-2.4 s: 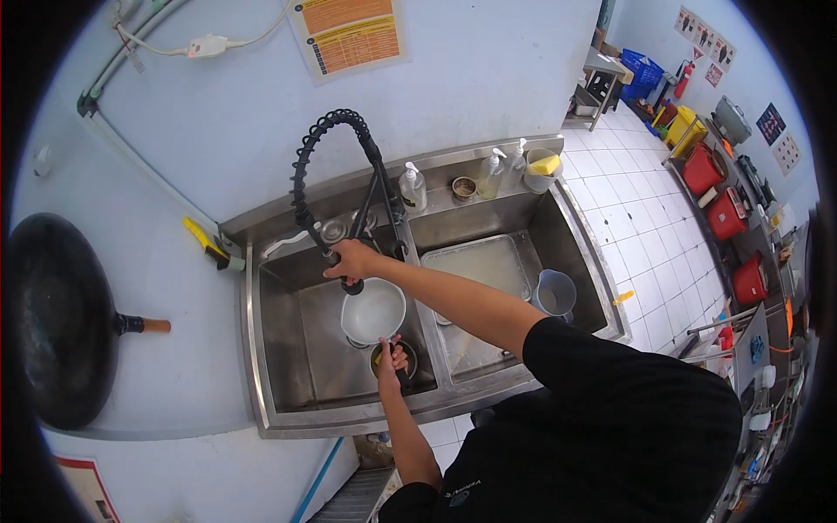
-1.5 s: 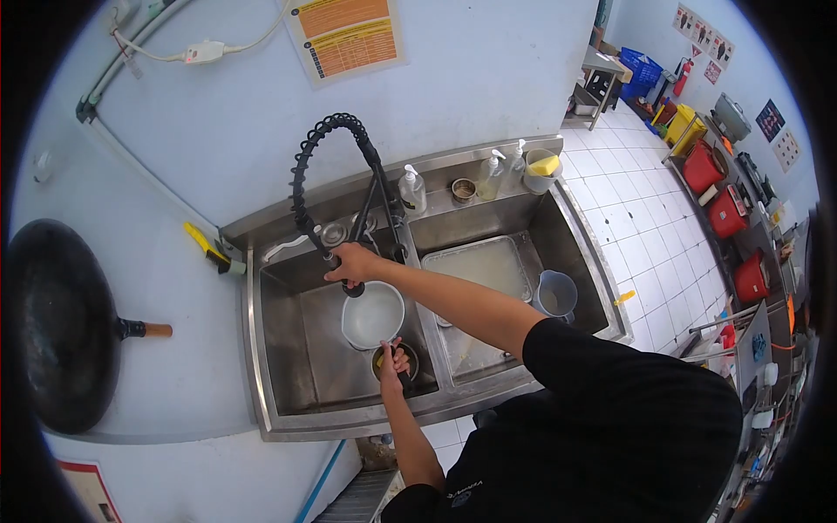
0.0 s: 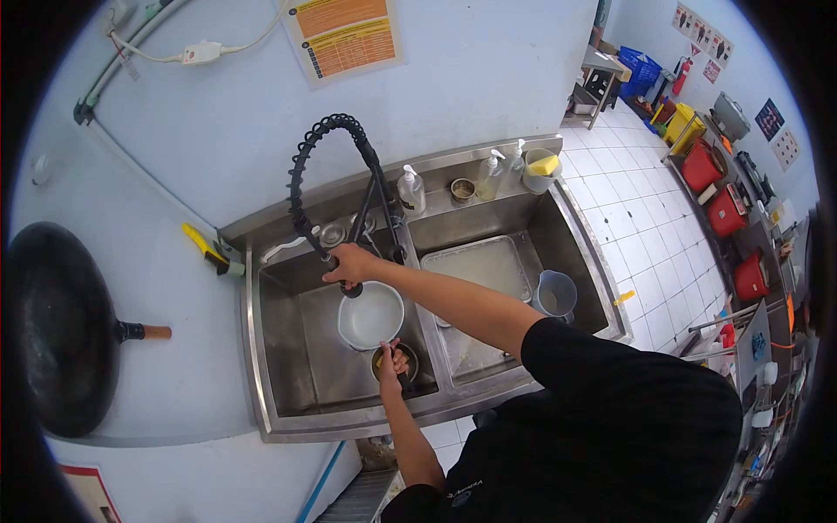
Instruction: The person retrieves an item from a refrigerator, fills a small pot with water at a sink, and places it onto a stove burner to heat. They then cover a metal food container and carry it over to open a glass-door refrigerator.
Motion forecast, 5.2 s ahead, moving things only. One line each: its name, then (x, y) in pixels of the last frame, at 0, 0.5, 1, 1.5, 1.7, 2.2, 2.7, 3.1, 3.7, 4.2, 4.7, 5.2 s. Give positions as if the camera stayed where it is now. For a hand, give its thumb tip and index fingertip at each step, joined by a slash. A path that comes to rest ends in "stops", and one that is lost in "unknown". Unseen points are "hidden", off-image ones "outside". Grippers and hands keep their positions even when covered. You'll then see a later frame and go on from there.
black faucet spray head: (345, 278) (345, 279) (347, 280) (349, 281) (351, 282) (352, 284) (352, 284) (352, 285) (353, 283) (359, 283) (362, 285) (342, 266)
right hand: (328, 280)/(336, 271) (327, 280)/(337, 272) (329, 281)/(338, 274) (331, 282)/(342, 276) (332, 283)/(344, 275) (333, 283)/(343, 277) (334, 284)/(342, 276) (335, 285)/(345, 277) (335, 285)/(344, 277) (338, 284)/(341, 275) (340, 286)/(343, 275) (349, 296)/(349, 264)

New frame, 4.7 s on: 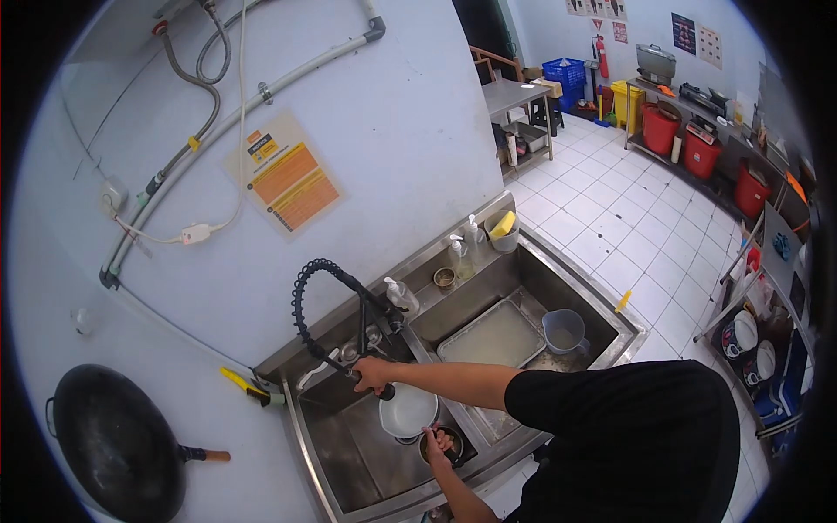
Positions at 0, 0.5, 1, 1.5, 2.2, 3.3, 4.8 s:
small pot with black handle: (408, 409) (408, 407) (425, 416) (574, 390) (686, 176) (684, 97) (692, 84)
black faucet spray head: (377, 384) (355, 374) (356, 375) (356, 375) hidden hidden hidden
left hand: (422, 428)/(439, 423) (422, 429)/(439, 423) (447, 441)/(464, 433) (587, 424)/(598, 415) (697, 186)/(704, 196) (684, 94)/(687, 99) (690, 80)/(693, 84)
right hand: (358, 390)/(359, 381) (365, 394)/(361, 371) (553, 404)/(550, 403) (690, 361)/(686, 364) (739, 269)/(738, 276) (713, 179)/(712, 182) (692, 88)/(692, 91)

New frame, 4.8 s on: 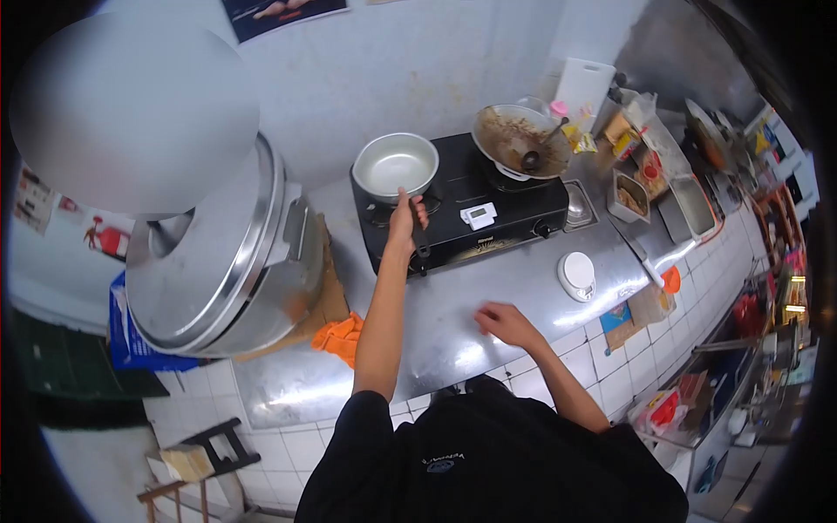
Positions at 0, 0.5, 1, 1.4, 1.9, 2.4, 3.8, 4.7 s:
black stove knob: (418, 268) (404, 270) (403, 277) (407, 276) (402, 273) (404, 269) (419, 266) (419, 266)
left hand: (401, 189)/(420, 200) (397, 310)/(413, 309) (362, 350)/(376, 349) (374, 300)/(377, 300) (385, 270)/(395, 272) (380, 270)/(392, 275) (369, 269)/(390, 272) (473, 282)/(466, 286)
right hand: (478, 317)/(480, 321) (413, 274)/(417, 271) (413, 276)/(419, 275) (410, 276)/(421, 263) (411, 280)/(419, 276) (409, 275)/(417, 271) (525, 341)/(528, 346) (586, 216)/(600, 208)

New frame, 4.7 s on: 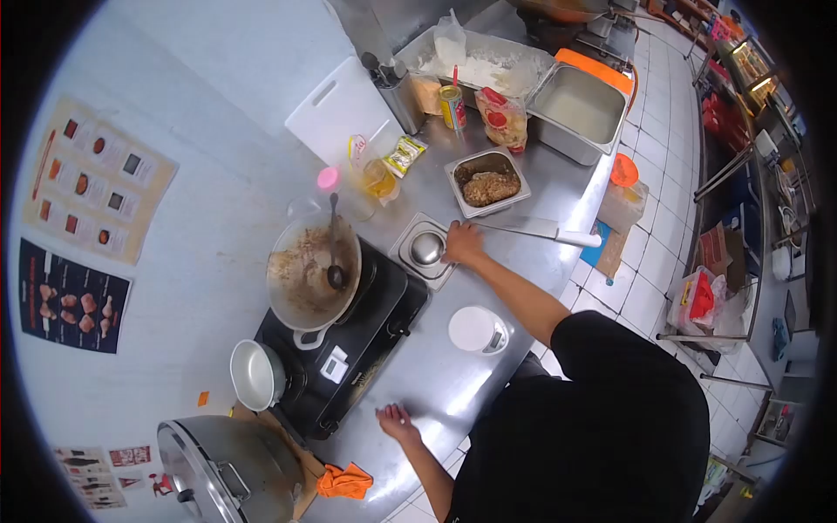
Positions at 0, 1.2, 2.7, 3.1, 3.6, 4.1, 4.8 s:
square steel lid: (426, 248) (488, 163) (489, 167) (494, 172) (495, 174) (530, 212) (693, 456)
small steel food container: (488, 183) (488, 183) (488, 183) (488, 183) (489, 189) (518, 221) (669, 447)
left hand: (375, 413)/(379, 409) (437, 334)/(437, 335) (439, 338)/(438, 338) (441, 338)/(440, 338) (445, 354)/(442, 353) (450, 356)/(446, 352) (632, 370)/(628, 362)
right hand: (446, 257)/(459, 229) (483, 178)/(492, 163) (488, 181)/(477, 176) (490, 184)/(479, 183) (507, 161)/(514, 160) (543, 198)/(541, 200) (684, 458)/(679, 457)

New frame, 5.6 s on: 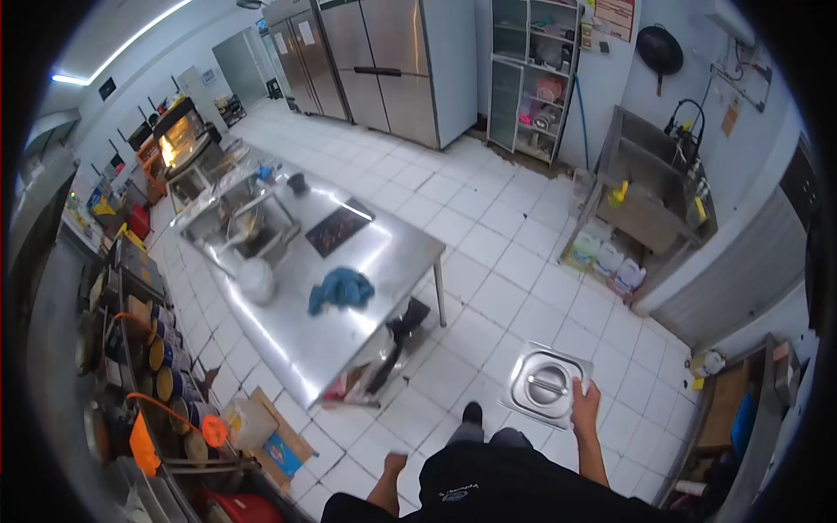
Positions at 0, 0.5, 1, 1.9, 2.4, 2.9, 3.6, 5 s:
square steel lid: (548, 384) (532, 216) (448, 125) (324, 86) (279, 90) (253, 96) (238, 93) (248, 82)
small steel food container: (547, 388) (532, 226) (450, 133) (325, 91) (280, 94) (254, 99) (239, 96) (248, 84)
left hand: (410, 458)/(405, 457) (514, 203)/(510, 217) (433, 121)/(433, 129) (315, 88)/(316, 89) (273, 92)/(273, 94) (249, 97)/(248, 99) (234, 95)/(235, 96) (245, 81)/(246, 82)
right hand: (578, 378)/(575, 382) (550, 204)/(549, 208) (459, 119)/(463, 124) (344, 81)/(346, 84) (352, 114)/(355, 115) (293, 97)/(295, 98) (270, 90)/(270, 92) (260, 73)/(262, 73)

